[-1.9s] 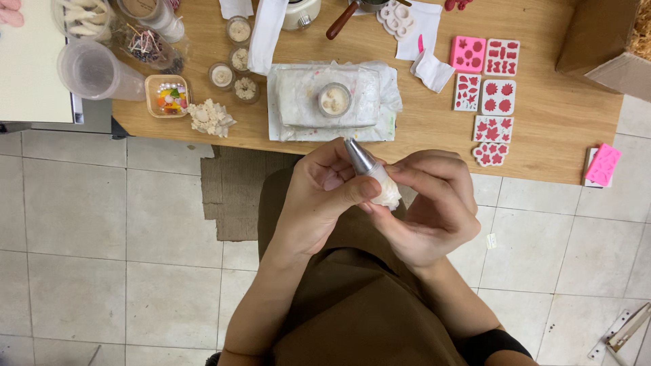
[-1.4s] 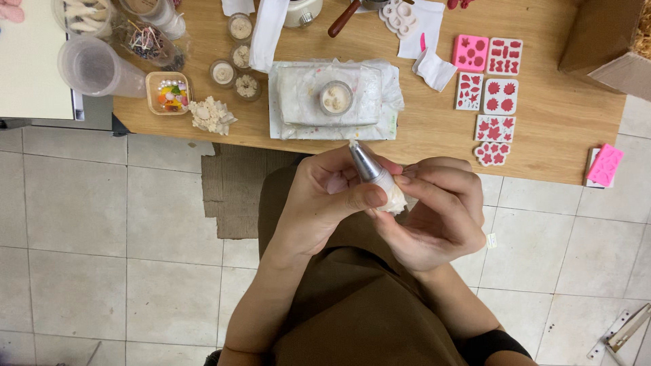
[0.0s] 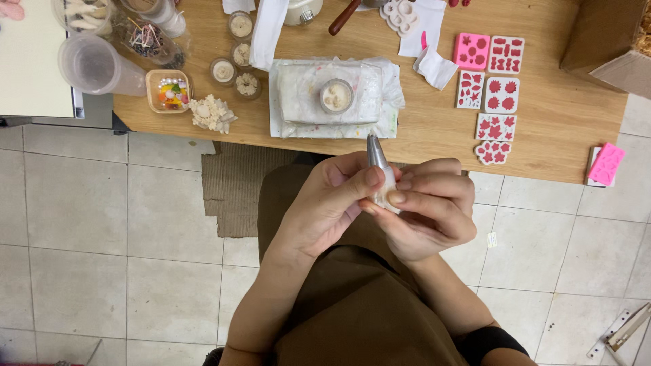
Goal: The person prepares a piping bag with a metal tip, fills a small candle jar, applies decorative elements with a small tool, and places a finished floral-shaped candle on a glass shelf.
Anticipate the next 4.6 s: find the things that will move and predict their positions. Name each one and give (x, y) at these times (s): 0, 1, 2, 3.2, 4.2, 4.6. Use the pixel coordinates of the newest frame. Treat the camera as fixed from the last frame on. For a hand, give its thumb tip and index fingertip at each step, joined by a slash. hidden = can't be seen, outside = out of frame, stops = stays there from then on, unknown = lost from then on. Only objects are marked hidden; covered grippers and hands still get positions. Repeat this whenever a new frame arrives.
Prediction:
piping bag with metal tip: (384, 185) (371, 174) (375, 158) (380, 161) (375, 184) (377, 165)
left hand: (374, 173)/(390, 173) (347, 158)/(377, 161) (356, 157)/(373, 133) (365, 159)/(382, 146) (363, 178)/(374, 159) (364, 171)/(369, 146)
right hand: (355, 204)/(394, 198) (361, 269)/(389, 193) (366, 181)/(403, 133) (365, 180)/(392, 162) (400, 243)/(400, 175) (368, 186)/(393, 152)

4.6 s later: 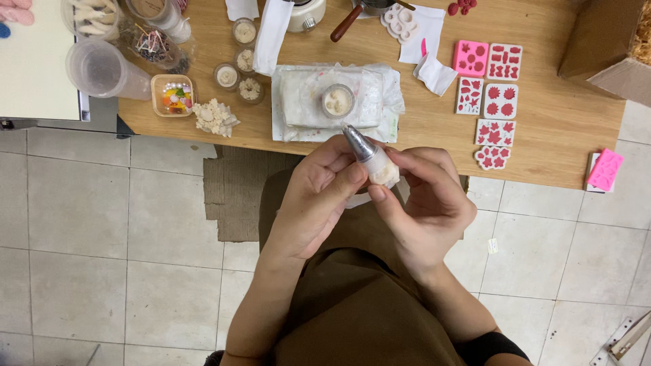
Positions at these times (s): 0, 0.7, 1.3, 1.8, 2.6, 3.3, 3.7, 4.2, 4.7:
piping bag with metal tip: (378, 167) (378, 168) (376, 178) (374, 184) (365, 182) (359, 170) (371, 161) (368, 167) (375, 173)
left hand: (366, 172)/(371, 148) (370, 174)/(373, 149) (365, 174)/(377, 162) (360, 175)/(390, 161) (351, 158)/(377, 161) (360, 150)/(345, 150) (355, 153)/(360, 132) (352, 154)/(370, 144) (360, 161)/(379, 153)
right hand: (370, 187)/(394, 154) (367, 187)/(396, 160) (360, 219)/(385, 180) (404, 238)/(404, 164) (397, 222)/(376, 176) (376, 193)/(376, 144) (379, 187)/(384, 138) (404, 185)/(379, 160) (423, 196)/(388, 177)

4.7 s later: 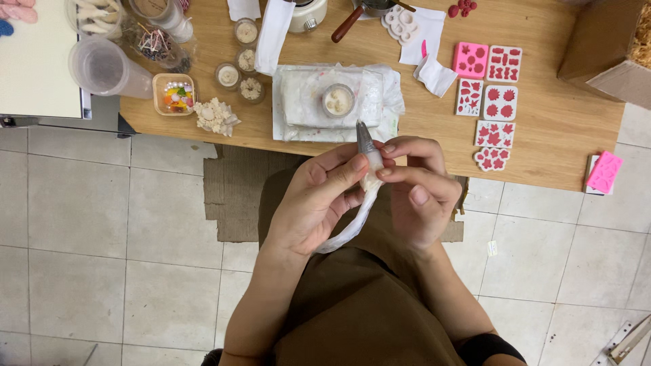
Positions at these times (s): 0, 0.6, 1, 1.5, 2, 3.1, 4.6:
piping bag with metal tip: (371, 173) (375, 181) (375, 182) (360, 156) (356, 155) (351, 134) (349, 87)
left hand: (357, 161)/(376, 154) (361, 164)/(372, 155) (364, 167)/(370, 156) (360, 151)/(350, 137) (344, 138)/(343, 136) (351, 146)/(369, 149) (357, 76)/(356, 71)
right hand: (418, 194)/(384, 177) (429, 220)/(383, 164) (450, 210)/(389, 177) (360, 170)/(354, 179) (372, 152)/(351, 186) (361, 155)/(353, 174) (374, 41)/(394, 21)

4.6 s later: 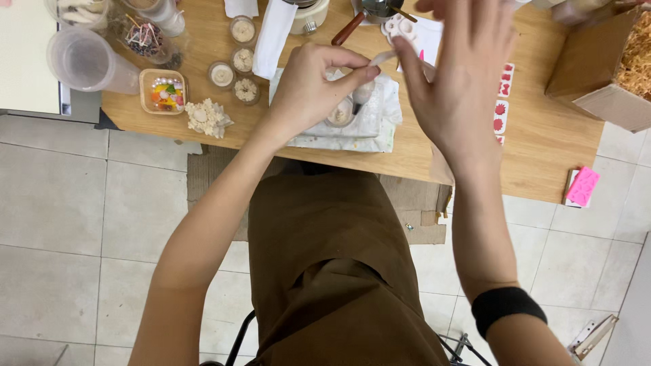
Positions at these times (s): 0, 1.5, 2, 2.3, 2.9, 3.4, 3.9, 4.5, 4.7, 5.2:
piping bag with metal tip: (364, 85) (342, 79) (355, 77) (372, 66) (367, 75) (366, 78) (367, 79) (364, 85) stops
left hand: (374, 74)/(372, 69) (359, 7)/(364, 29) (379, 18)/(380, 44) (384, 27)/(385, 50) (384, 28)/(385, 49) (383, 29)/(382, 52) (383, 29)/(381, 54) (379, 33)/(378, 58) stops
right hand: (407, 36)/(430, 17) (346, 75)/(341, 77) (355, 84)/(354, 88) (359, 86)/(356, 84) (356, 87)/(358, 83) (356, 87)/(359, 87) (361, 84)/(352, 87) (360, 89)/(353, 93) stops

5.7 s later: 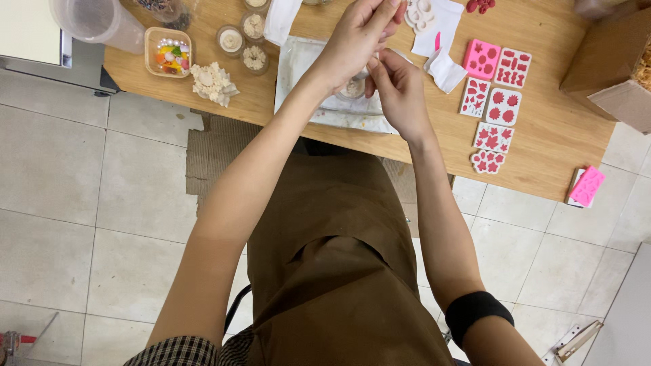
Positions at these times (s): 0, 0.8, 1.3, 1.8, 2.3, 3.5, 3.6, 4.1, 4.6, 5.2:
piping bag with metal tip: (374, 57) (377, 60) (377, 58) (375, 58) (372, 58) (378, 60) (378, 60) (379, 60) (376, 65) (389, 52)
left hand: outside/(392, 26) outside/(402, 21) outside/(402, 22) outside/(410, 17) outside/(402, 21) (400, 1)/(397, 30) outside/(397, 29) (402, 2)/(395, 33) (398, 5)/(395, 34) (411, 7)/(417, 27)
right hand: (370, 59)/(362, 67) (367, 60)/(370, 64) (367, 67)/(368, 65) (376, 56)/(370, 56) (374, 54)/(369, 65) (374, 62)/(377, 66) (373, 62)/(377, 66) (374, 62)/(380, 67) (377, 65)/(381, 68) (368, 73)/(387, 77)

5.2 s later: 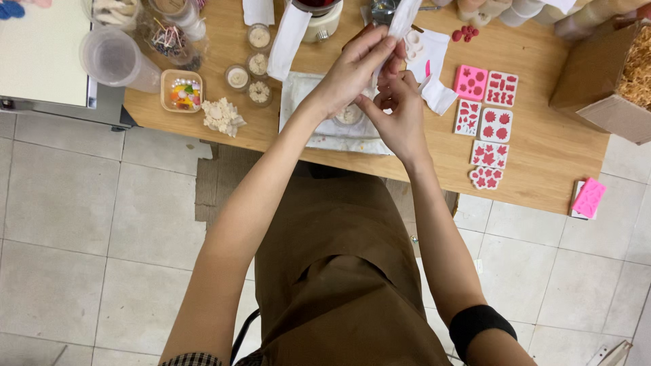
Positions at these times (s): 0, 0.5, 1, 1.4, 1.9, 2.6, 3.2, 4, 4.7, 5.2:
piping bag with metal tip: (376, 79) (391, 74) (404, 92) (397, 102) (372, 136) (377, 166) (392, 161) (408, 153) (369, 135) (353, 131)
left hand: (393, 41)/(400, 57) (383, 56)/(389, 50) (366, 135)/(336, 83) (351, 148)/(338, 95) (363, 139)/(391, 132) (381, 193)/(365, 181) (392, 194)/(381, 195) (391, 200)/(392, 201) (392, 179)/(401, 185) (398, 164)/(403, 165)
right hand: (359, 99)/(377, 101) (375, 89)/(369, 87) (428, 81)/(409, 81) (451, 116)/(412, 106) (379, 167)/(379, 157) (388, 186)/(365, 177) (394, 183)/(379, 181) (408, 167)/(396, 175) (377, 142)/(368, 160) (356, 132)/(364, 152)

